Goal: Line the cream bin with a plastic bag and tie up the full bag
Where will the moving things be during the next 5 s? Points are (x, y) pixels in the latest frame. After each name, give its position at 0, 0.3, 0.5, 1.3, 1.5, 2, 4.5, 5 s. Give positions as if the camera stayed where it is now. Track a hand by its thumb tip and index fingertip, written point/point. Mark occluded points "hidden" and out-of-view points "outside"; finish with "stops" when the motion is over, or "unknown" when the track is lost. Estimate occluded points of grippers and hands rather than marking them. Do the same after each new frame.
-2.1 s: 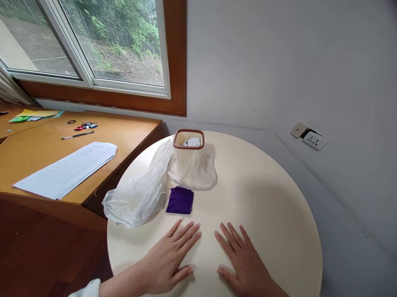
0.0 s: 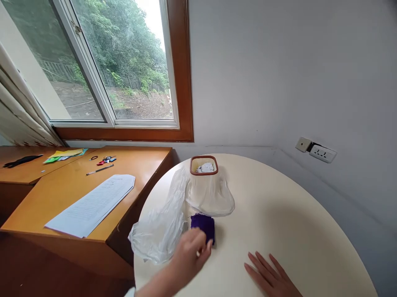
cream plastic bin: (204, 179) (204, 179) (204, 179) (204, 179) (205, 178) (221, 159) hidden hidden
brown bin rim ring: (204, 166) (204, 166) (204, 166) (204, 166) (205, 165) (222, 142) (247, 208) (251, 203)
white plastic bag with crumpled paper: (209, 193) (209, 193) (209, 193) (209, 193) (211, 193) (226, 179) hidden hidden
left hand: (208, 240)/(203, 254) (206, 180)/(204, 164) (205, 175)/(200, 157) (203, 179)/(199, 173) (203, 176)/(200, 177) (216, 164)/(212, 165) unknown
right hand: outside/(245, 268) outside/(245, 267) outside/(246, 267) outside/(246, 268) outside/(246, 268) outside/(247, 269) (262, 232)/(256, 231) (268, 221)/(261, 219)

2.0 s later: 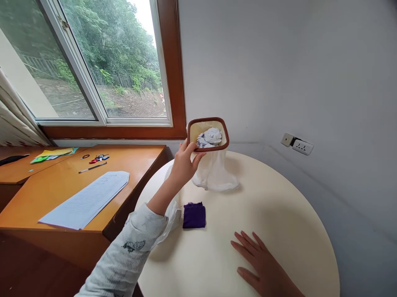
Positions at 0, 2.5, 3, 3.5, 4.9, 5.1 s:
cream plastic bin: (208, 150) hidden hidden hidden (234, 206) (234, 206)
brown bin rim ring: (208, 134) (231, 190) (232, 184) (236, 178) (268, 190) (268, 192)
white plastic bag with crumpled paper: (212, 167) hidden hidden hidden (233, 218) (233, 219)
right hand: (242, 269)/(231, 244) (241, 208)/(236, 208) (244, 198)/(240, 197) (247, 197)/(241, 195) (260, 196)/(256, 194) (252, 201)/(248, 193)

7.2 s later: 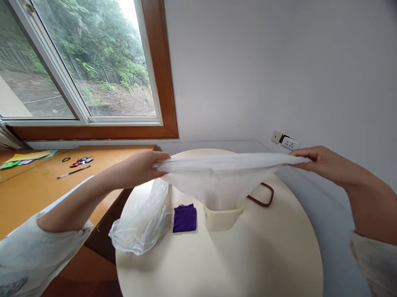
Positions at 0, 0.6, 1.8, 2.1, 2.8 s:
cream plastic bin: (223, 216) (223, 216) (222, 207) (220, 198) (203, 172)
white plastic bag with crumpled paper: (222, 179) (226, 163) (186, 140) (178, 135) (175, 167)
right hand: (289, 160)/(283, 158) (258, 119)/(252, 128) (229, 210)/(229, 200) (226, 210)/(226, 198) (203, 178)/(204, 161)

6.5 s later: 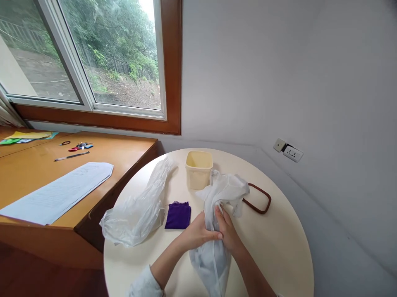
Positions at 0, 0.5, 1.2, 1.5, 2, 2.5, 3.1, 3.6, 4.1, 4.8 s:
white plastic bag with crumpled paper: (214, 233) (205, 242) (199, 254) (195, 253) (185, 256) (184, 253) (208, 230) (216, 258) (214, 243) (208, 230)
left hand: (224, 236)/(225, 208) (222, 230)/(224, 224) (204, 239)/(213, 233) (207, 230)/(213, 231) (209, 232)/(210, 237) (209, 239)/(209, 246) (217, 208)/(209, 179) (200, 212)/(223, 206) (207, 213)/(215, 202) (210, 212)/(208, 214)
right hand: (216, 207)/(210, 200) (215, 200)/(205, 208) (240, 199)/(242, 193) (264, 197)/(269, 194) (217, 233)/(205, 206) (239, 224)/(235, 227) (206, 270)/(200, 262) unknown

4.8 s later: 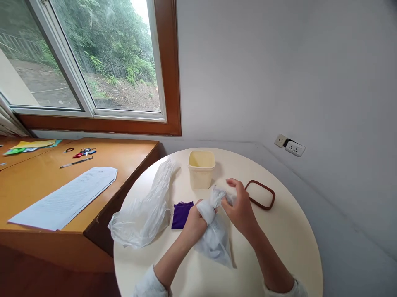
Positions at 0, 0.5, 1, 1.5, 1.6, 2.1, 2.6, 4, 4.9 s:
white plastic bag with crumpled paper: (215, 229) (212, 224) (211, 233) (209, 236) (211, 238) (207, 235) (209, 234) (216, 229) (221, 233)
left hand: (216, 211)/(214, 212) (208, 214)/(215, 211) (210, 218)/(214, 224) (211, 214)/(208, 222) (213, 216)/(206, 223) (209, 217)/(201, 226) (205, 221)/(206, 232) (221, 236)/(208, 190) (217, 221)/(219, 215)
right hand: (228, 198)/(228, 185) (212, 214)/(208, 206) (216, 215)/(210, 204) (214, 210)/(209, 210) (215, 211)/(210, 212) (214, 206)/(208, 205) (215, 204)/(205, 199) (211, 204)/(204, 205) (216, 221)/(212, 204)

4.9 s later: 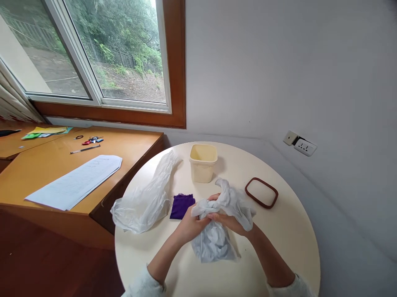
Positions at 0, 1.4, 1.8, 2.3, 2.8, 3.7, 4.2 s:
cream plastic bin: (203, 163) (203, 163) (203, 163) (203, 163) (203, 164) (208, 184) (211, 195)
white plastic bag with crumpled paper: (215, 229) hidden (243, 163) stops
folded purple cloth: (181, 206) (181, 206) (181, 206) (181, 206) (184, 207) (239, 193) (232, 186)
left hand: (214, 215)/(216, 209) (197, 209)/(200, 205) (196, 210)/(200, 207) (185, 192)/(189, 186) (198, 172)/(199, 161) (201, 193)/(200, 188) (198, 220)/(199, 202)

